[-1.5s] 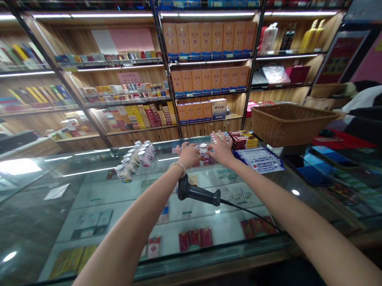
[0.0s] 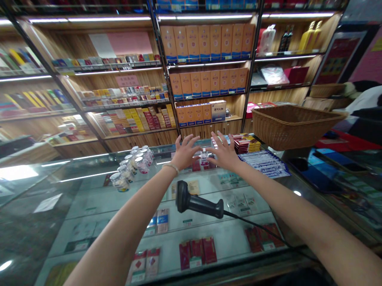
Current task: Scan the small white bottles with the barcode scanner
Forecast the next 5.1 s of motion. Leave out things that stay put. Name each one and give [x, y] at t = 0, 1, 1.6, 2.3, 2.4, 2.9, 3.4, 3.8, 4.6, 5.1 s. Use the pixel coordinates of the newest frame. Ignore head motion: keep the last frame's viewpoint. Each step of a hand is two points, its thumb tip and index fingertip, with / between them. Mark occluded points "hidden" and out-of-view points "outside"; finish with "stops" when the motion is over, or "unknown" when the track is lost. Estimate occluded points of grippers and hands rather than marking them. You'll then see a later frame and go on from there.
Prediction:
small white bottle with pink label: [204, 157] [205, 151] [205, 146] [205, 144] [205, 144] [205, 144] [205, 143] [206, 147] stops
left hand: [197, 156]/[202, 152] [199, 151]/[202, 146] [200, 147]/[202, 142] [200, 145]/[203, 140] [200, 145]/[203, 140] [200, 145]/[203, 139] [200, 145]/[203, 137] [200, 143]/[200, 129] [177, 156]/[175, 140] [170, 173]/[167, 157]
right hand: [207, 159]/[206, 151] [206, 152]/[207, 145] [203, 140]/[205, 140] [205, 134]/[206, 137] [205, 134]/[206, 137] [205, 133]/[206, 136] [205, 134]/[206, 135] [206, 133]/[205, 126] [194, 153]/[191, 140] [193, 168]/[191, 154]

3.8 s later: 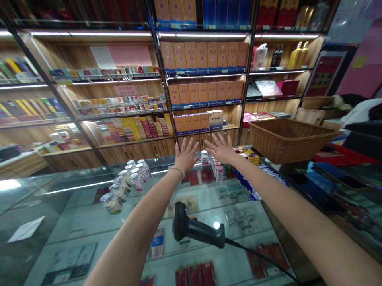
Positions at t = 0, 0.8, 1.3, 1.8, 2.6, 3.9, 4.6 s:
small white bottle with pink label: [137, 181] [137, 181] [137, 181] [137, 181] [137, 181] [137, 181] [146, 187]
left hand: [199, 158]/[199, 143] [176, 175]/[175, 158] [168, 193]/[166, 176] [168, 200]/[166, 184] [133, 200]/[123, 184] [133, 206]/[123, 188] [146, 199]/[133, 188]
right hand: [205, 148]/[205, 140] [194, 172]/[191, 158] [193, 189]/[191, 173] [196, 195]/[193, 180] [166, 196]/[167, 181] [140, 188]/[138, 183] [140, 188]/[148, 182]

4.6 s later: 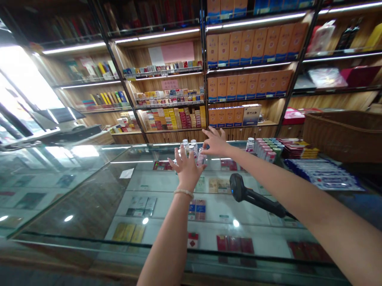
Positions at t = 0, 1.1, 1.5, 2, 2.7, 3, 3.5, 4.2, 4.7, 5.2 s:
small white bottle with pink label: [202, 156] [225, 154] stops
black corded barcode scanner: [255, 197] [255, 197] [255, 197] [255, 197] [253, 190] [274, 172] [274, 179] [271, 182] stops
left hand: [204, 163]/[194, 153] [222, 162]/[217, 154] [221, 162]/[216, 155] stops
right hand: [200, 154]/[204, 151] [231, 145]/[234, 150] [237, 187]/[240, 156] [239, 202]/[241, 170] [249, 198]/[243, 183] [262, 182]/[257, 171] [261, 192]/[256, 184] [258, 195]/[257, 190] [258, 195]/[249, 176] [258, 195]/[250, 179]

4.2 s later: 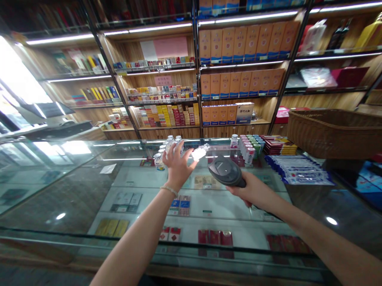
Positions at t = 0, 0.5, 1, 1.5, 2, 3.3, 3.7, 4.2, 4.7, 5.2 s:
small white bottle with pink label: [200, 152] [200, 152] [200, 151] [200, 151] [199, 151] [200, 151] [200, 152] [200, 152] [208, 154] [210, 157]
black corded barcode scanner: [235, 177] [234, 178] [234, 178] [233, 178] [243, 177] [250, 184] [253, 187] stops
left hand: [195, 160]/[192, 152] [196, 160]/[192, 151] [197, 160]/[193, 151] [196, 160]/[192, 151] [197, 159]/[193, 151] [197, 159]/[193, 152] [197, 159]/[194, 152] [197, 159]/[193, 151] [203, 162]/[200, 156] [205, 162]/[204, 160]
right hand: [226, 190]/[226, 186] [225, 190]/[222, 173] [225, 190]/[222, 175] [224, 189]/[224, 172] [246, 187]/[239, 168] [249, 191]/[247, 176] [249, 189]/[249, 161] [218, 155]/[222, 136] [218, 156]/[218, 146] [218, 154]/[218, 149]

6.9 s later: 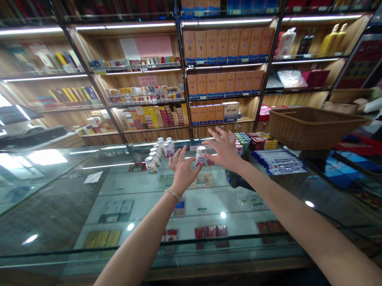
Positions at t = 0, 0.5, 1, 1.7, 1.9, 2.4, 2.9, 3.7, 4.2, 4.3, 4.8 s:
small white bottle with pink label: [201, 156] [203, 155] [218, 146] [225, 148] [224, 147] [225, 143] stops
left hand: [201, 165]/[198, 162] [202, 163]/[200, 161] [218, 150]/[215, 150] [224, 154]/[221, 153] [223, 152]/[220, 151] [223, 148]/[221, 148] [223, 148]/[220, 147] [224, 148]/[221, 147] [224, 147]/[221, 146] [223, 147]/[220, 145] [226, 145]/[214, 133]
right hand: [204, 153]/[204, 145] [209, 154]/[205, 148] [231, 141]/[221, 139] [233, 145]/[226, 142] [231, 143]/[227, 141] [230, 139]/[226, 138] [229, 135]/[226, 137] [231, 134]/[227, 136] [230, 134]/[226, 136] [230, 135]/[226, 136] [229, 133]/[228, 126]

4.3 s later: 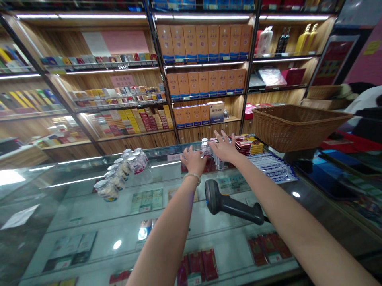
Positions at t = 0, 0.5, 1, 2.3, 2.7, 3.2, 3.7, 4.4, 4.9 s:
left hand: [206, 157]/[202, 155] [208, 155]/[194, 141] [189, 145]/[175, 132] [154, 191]/[149, 174] [154, 191]/[148, 175] [128, 186]/[120, 172] [119, 186]/[107, 174] [122, 190]/[109, 176] [123, 192]/[111, 177]
right hand: [211, 143]/[208, 144] [209, 141]/[208, 132] [204, 131]/[200, 116] [185, 186]/[185, 167] [187, 186]/[186, 170] [184, 186]/[183, 169] [156, 185]/[154, 166] [133, 175]/[131, 160] [137, 174]/[131, 161]

